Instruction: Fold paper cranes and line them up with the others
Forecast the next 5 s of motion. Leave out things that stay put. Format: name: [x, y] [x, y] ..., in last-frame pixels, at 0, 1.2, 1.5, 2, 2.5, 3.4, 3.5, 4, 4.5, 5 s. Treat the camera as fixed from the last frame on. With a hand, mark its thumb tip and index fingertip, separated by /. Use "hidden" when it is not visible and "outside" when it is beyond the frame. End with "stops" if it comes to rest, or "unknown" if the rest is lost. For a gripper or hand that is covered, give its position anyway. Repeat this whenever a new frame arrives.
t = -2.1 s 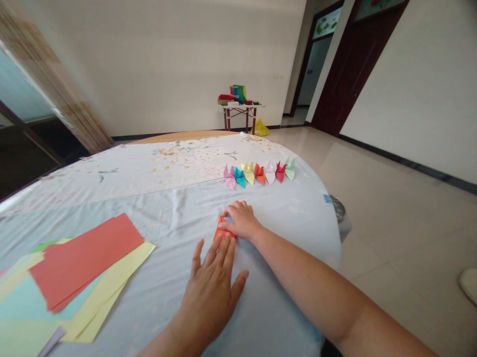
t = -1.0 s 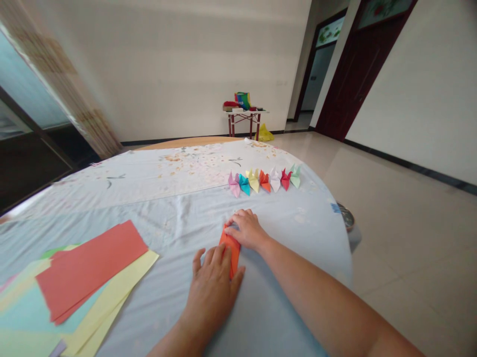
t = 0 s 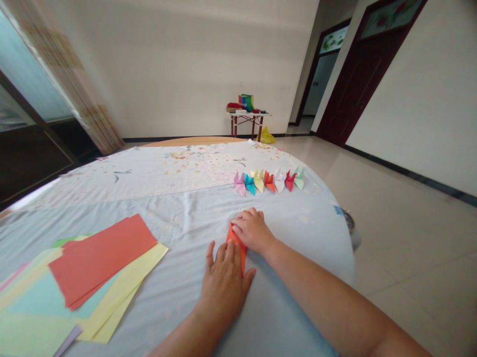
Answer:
orange folded origami paper: [237, 247] [227, 240] [224, 240] [225, 231] [224, 234] [218, 236] [217, 235] [222, 228] [222, 232] [223, 234]
left hand: [251, 267]/[241, 247] [228, 237]/[220, 224] [227, 234]/[223, 222] [223, 233]/[224, 228] [222, 232]/[225, 228] unknown
right hand: [234, 226]/[233, 226] [238, 217]/[232, 219] [232, 229]/[231, 216] [226, 235]/[235, 224] [224, 234]/[231, 228] [229, 237]/[229, 237] [229, 237]/[230, 237] [237, 227]/[232, 226] [234, 237]/[228, 232] [234, 239]/[235, 238]

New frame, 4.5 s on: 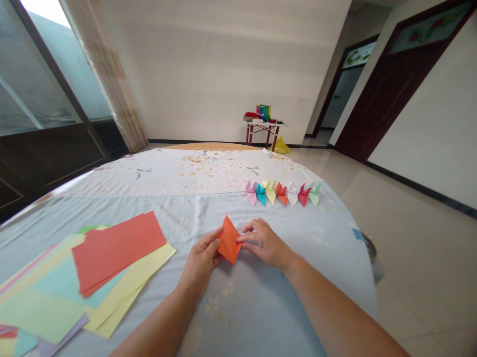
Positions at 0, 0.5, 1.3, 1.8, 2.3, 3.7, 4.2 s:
orange folded origami paper: [230, 241] [231, 243] [227, 249] [227, 247] [227, 244] [230, 252] [230, 253]
left hand: [224, 240]/[224, 228] [224, 237]/[228, 233] [229, 243]/[223, 236] [228, 242]/[223, 237] [225, 240]/[224, 229] [227, 241]/[232, 239] [227, 240]/[232, 240]
right hand: [241, 248]/[236, 242] [241, 251]/[242, 249] [239, 262]/[239, 258] [241, 256]/[240, 255] [243, 241]/[242, 241] [238, 265]/[243, 261] [238, 253]/[243, 252]

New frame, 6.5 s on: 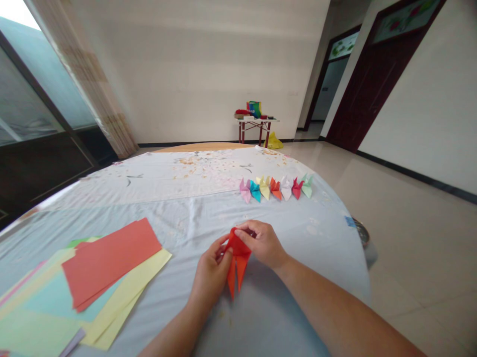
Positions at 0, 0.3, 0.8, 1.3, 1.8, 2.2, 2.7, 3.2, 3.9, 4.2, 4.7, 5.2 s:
orange folded origami paper: [237, 258] [227, 253] [227, 249] [231, 251] [222, 249] [222, 253] [227, 250] [228, 251] [221, 249] stops
left hand: [236, 249]/[236, 234] [227, 241]/[230, 236] [229, 246]/[225, 235] [231, 248]/[229, 239] [225, 242]/[222, 239] [225, 242]/[223, 239] [230, 243]/[229, 239] [235, 248]/[230, 237] [222, 238]/[221, 236] [224, 239]/[224, 237] [226, 240]/[226, 239] [225, 238]/[225, 241]
right hand: [238, 233]/[234, 234] [237, 237]/[236, 230] [237, 243]/[237, 241] [236, 245]/[235, 246] [235, 233]/[231, 239] [229, 243]/[227, 240] [231, 239]/[233, 237] [234, 238]/[235, 241] [229, 250]/[231, 242] [229, 247]/[231, 240] [229, 248]/[230, 241] [230, 247]/[231, 246]

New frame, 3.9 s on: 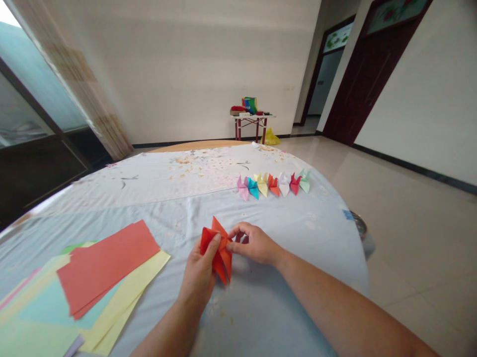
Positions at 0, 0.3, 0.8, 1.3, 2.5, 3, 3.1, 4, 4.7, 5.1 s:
orange folded origami paper: [219, 249] [220, 247] [220, 247] [221, 250] [229, 256] [230, 257] [230, 257] [232, 255] [233, 249] [236, 253]
left hand: [220, 237]/[219, 236] [222, 239]/[222, 236] [224, 239]/[224, 238] [223, 238]/[224, 241] [238, 249]/[231, 238] [240, 253]/[233, 239] [240, 253]/[233, 239] [239, 253]/[229, 236] [222, 236]/[232, 232] [231, 241]/[234, 243]
right hand: [227, 249]/[230, 240] [228, 246]/[229, 239] [227, 247]/[228, 240] [228, 246]/[229, 245] [233, 234]/[234, 236] [235, 232]/[233, 234] [235, 231]/[234, 235] [237, 227]/[236, 225] [236, 233]/[237, 230] [235, 238]/[236, 234]

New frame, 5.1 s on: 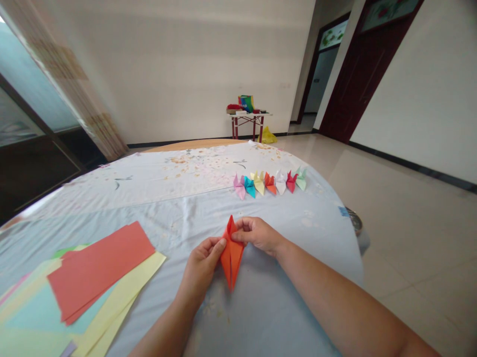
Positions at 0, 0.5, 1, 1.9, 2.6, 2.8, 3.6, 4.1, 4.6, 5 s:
left hand: [227, 241]/[231, 242] [228, 244]/[229, 247] [229, 258]/[230, 260] [236, 264]/[240, 260] [238, 267]/[242, 264] [238, 267]/[241, 261] [237, 268]/[240, 260] [236, 267]/[239, 260] [237, 267]/[239, 261] [234, 267]/[238, 256]
right hand: [231, 238]/[232, 234] [231, 243]/[232, 237] [234, 248]/[232, 235] [233, 248]/[238, 244] [229, 242]/[227, 230] [229, 240]/[227, 232] [229, 239]/[226, 237] [229, 234]/[227, 236] [228, 230]/[228, 230] [230, 243]/[239, 234]

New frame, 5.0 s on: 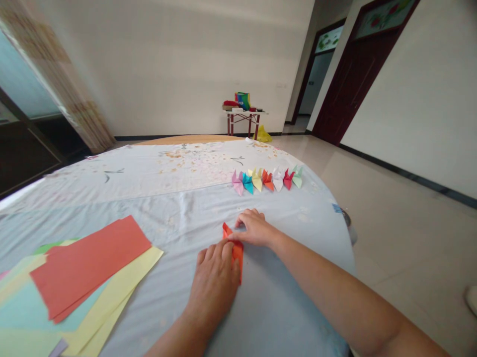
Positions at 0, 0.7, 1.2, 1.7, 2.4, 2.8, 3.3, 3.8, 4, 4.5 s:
left hand: [235, 261]/[238, 250] [234, 260]/[240, 250] [234, 269]/[243, 252] stops
right hand: [229, 238]/[237, 229] [230, 241]/[238, 229] [238, 246]/[239, 230] [235, 243]/[238, 229] [234, 242]/[237, 229] [231, 242]/[237, 229] [231, 239]/[237, 229] [226, 236]/[236, 229] [226, 236]/[236, 230] [229, 234]/[235, 230]

